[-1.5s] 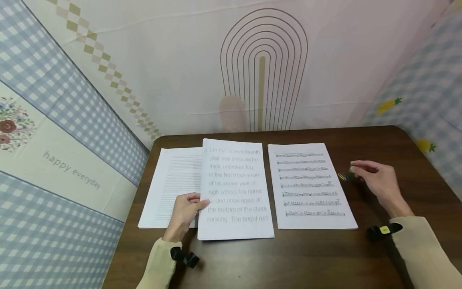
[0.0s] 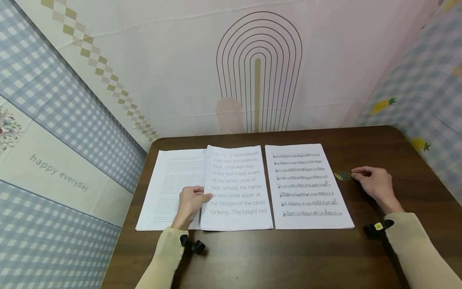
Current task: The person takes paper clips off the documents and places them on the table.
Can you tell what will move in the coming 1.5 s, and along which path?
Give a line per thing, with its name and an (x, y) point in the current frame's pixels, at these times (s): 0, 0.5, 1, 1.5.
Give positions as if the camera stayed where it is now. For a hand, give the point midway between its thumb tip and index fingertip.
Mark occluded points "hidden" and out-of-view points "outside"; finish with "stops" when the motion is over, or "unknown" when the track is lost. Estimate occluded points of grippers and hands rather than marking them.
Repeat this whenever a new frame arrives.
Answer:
left hand: (211, 193) (209, 191) (206, 192) (192, 189)
right hand: (355, 172) (358, 170) (356, 167) (316, 158)

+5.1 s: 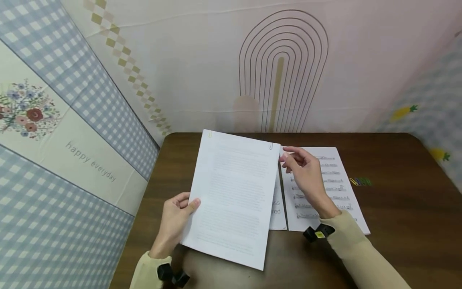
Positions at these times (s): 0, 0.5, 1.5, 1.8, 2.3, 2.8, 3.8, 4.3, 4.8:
small-print text document: (233, 197) (245, 209) (257, 224) (258, 225) (260, 226) (259, 226) (255, 224) stops
green paper clip: (271, 147) (287, 160) (294, 171) (295, 170) (302, 168) (324, 169) (374, 178) (373, 180) (370, 181)
yellow paper clip: (211, 135) (227, 144) (236, 161) stops
left hand: (202, 197) (214, 205) (226, 226) (228, 226) (230, 228) (229, 227) stops
right hand: (285, 152) (287, 159) (293, 173) (295, 171) (303, 168) (325, 169) (376, 178) stops

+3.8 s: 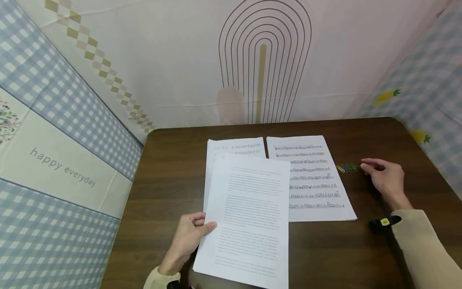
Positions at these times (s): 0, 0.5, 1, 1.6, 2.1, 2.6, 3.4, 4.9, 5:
yellow paper clip: (223, 156) (223, 155) (224, 155) (226, 155) (231, 157) (237, 158) (236, 160) (249, 148) (256, 146)
right hand: (362, 162) (363, 162) (361, 162) (365, 157) (303, 147) (245, 158) (236, 162) (251, 150) (258, 148)

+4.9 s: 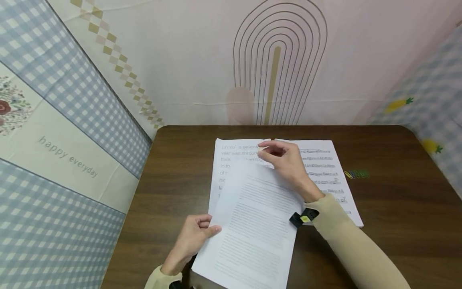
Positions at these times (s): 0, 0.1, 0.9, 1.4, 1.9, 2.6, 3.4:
small-print text document: (252, 224) (250, 221) (210, 198) (183, 186) (171, 182) (175, 180) (177, 181)
yellow paper clip: (258, 149) (266, 147) (335, 159) (362, 164) (373, 167) (373, 170) (371, 172)
left hand: (223, 225) (219, 223) (181, 204) (156, 196) (145, 190) (149, 185) (151, 185)
right hand: (261, 150) (267, 149) (337, 159) (363, 163) (374, 165) stops

